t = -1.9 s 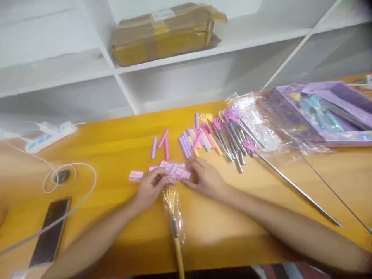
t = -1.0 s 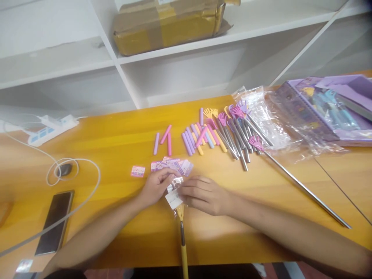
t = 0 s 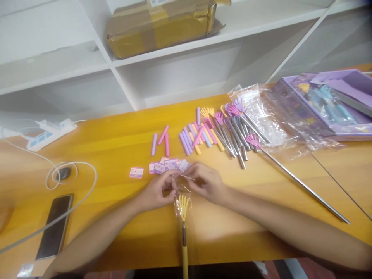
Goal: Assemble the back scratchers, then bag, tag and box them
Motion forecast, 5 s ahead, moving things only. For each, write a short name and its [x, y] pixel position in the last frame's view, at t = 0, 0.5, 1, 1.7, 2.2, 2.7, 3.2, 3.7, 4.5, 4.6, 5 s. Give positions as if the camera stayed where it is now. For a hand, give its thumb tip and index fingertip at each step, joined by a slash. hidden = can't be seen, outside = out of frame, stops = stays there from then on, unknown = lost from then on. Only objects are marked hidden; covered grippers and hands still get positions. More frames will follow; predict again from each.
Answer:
pink and purple tag card: [185, 177] [187, 166] [185, 170] [183, 167] [182, 169] [179, 178] [178, 180] [178, 183] [184, 187] [184, 188] [184, 192]
left hand: [177, 192]/[182, 176] [177, 188]/[185, 182] [172, 183]/[181, 169] [162, 177]/[179, 168] [158, 176]/[178, 167] [158, 174]/[180, 169] [159, 174]/[179, 164] [161, 178]/[179, 165] [185, 195]/[190, 190] [184, 193]/[189, 187] [184, 196]/[189, 191]
right hand: [187, 180]/[192, 184] [187, 170]/[189, 171] [190, 170]/[194, 172] [191, 170]/[186, 163] [189, 173]/[188, 167] [188, 176]/[179, 172] [189, 179]/[179, 174] [189, 185]/[179, 178] [188, 183]/[180, 179] [187, 188]/[179, 180] [190, 191]/[180, 186]

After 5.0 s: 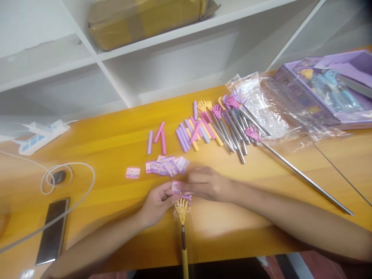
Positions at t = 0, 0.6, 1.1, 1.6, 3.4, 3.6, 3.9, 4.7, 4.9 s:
yellow back scratcher in clear bag: [183, 234] [180, 232] [180, 232] [181, 232] outside [369, 62] [325, 87] stops
pink and purple tag card: [181, 191] [176, 186] [175, 186] [176, 186] outside outside [316, 59] stops
telescopic metal scratcher with purple claw: [249, 113] [249, 113] [249, 113] [249, 113] [249, 113] [249, 113] [249, 113] [249, 113] [246, 105]
left hand: [181, 196]/[186, 190] [177, 189]/[178, 187] [173, 185]/[179, 188] [177, 188]/[181, 187] [173, 191]/[174, 191] [173, 191]/[175, 192] stops
right hand: [187, 191]/[176, 186] [189, 206]/[180, 195] [185, 199]/[173, 189] [185, 194]/[196, 195] outside unknown

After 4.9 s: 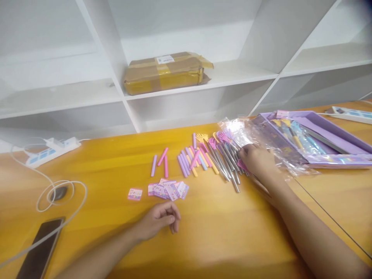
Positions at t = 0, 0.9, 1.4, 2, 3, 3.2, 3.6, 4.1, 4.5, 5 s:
purple handle grip: [153, 166] [154, 165] [152, 167] [155, 178] [173, 193] [173, 192] [169, 195] [153, 189] [154, 192] [158, 198]
telescopic metal scratcher with purple claw: [235, 144] [242, 141] [248, 140] [264, 154] [224, 170] [224, 171] [218, 177] [202, 171] [200, 178] [197, 189]
left hand: [177, 217]/[178, 219] [150, 173]/[154, 169] [147, 175]/[146, 167] [149, 181]/[147, 177] [165, 198]/[159, 200] [164, 196]/[157, 198] [165, 196]/[160, 198] [155, 190]/[156, 188] [157, 192]/[158, 192] [162, 199]/[161, 198]
right hand: [243, 149]/[244, 153] [242, 148]/[242, 147] [244, 145]/[242, 145] [226, 158]/[222, 160] [213, 168]/[209, 175] [213, 170]/[208, 177] [209, 180]/[203, 184] [229, 164]/[218, 163] [223, 169]/[214, 176] [212, 184]/[210, 194]

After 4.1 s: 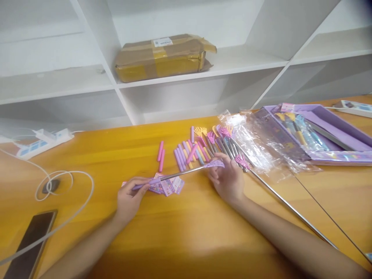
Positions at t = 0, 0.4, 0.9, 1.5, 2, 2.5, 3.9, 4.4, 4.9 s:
purple handle grip: [146, 184] [148, 187] [151, 193] [157, 205] [160, 210] [156, 202] hidden [23, 139] [31, 135]
telescopic metal scratcher with purple claw: [192, 170] [193, 178] [189, 188] [189, 202] [188, 209] [183, 203] [202, 112] [203, 108] [204, 105]
left hand: [148, 185]/[149, 184] [150, 188]/[151, 187] [155, 194]/[154, 193] [161, 207]/[160, 204] [166, 213]/[162, 210] [164, 205]/[160, 202] [65, 136]/[67, 132] [12, 144]/[28, 138] [52, 134]/[43, 135]
right hand: [225, 159]/[214, 158] [219, 164]/[210, 172] [207, 180]/[204, 190] [204, 192]/[202, 203] [202, 201]/[198, 212] [192, 201]/[192, 207] [311, 88]/[311, 96] unknown

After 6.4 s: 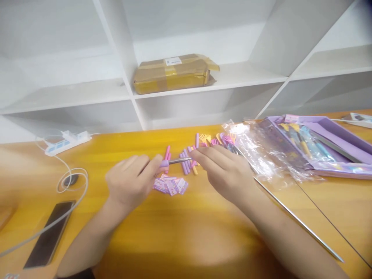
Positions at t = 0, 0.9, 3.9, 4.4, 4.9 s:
purple handle grip: [162, 164] [162, 162] [69, 141] [59, 141] [155, 165]
telescopic metal scratcher with purple claw: [183, 160] [186, 163] hidden hidden [214, 160]
left hand: [163, 163]/[157, 161] [161, 162]/[159, 160] [81, 141]/[76, 139] [72, 141]/[68, 139] [158, 167]/[154, 161]
right hand: [210, 158]/[192, 153] [195, 166]/[196, 166] unknown

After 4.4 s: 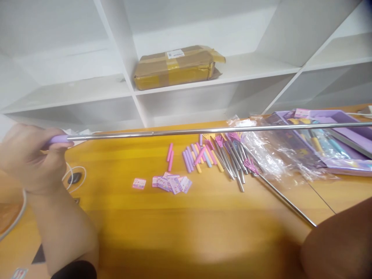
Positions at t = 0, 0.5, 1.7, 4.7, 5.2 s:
purple handle grip: [57, 140] [158, 164] [173, 171] hidden hidden
telescopic metal scratcher with purple claw: hidden [222, 159] [199, 169] hidden hidden
left hand: [71, 140]/[67, 138] [161, 167]/[156, 160] [177, 174]/[170, 167] unknown

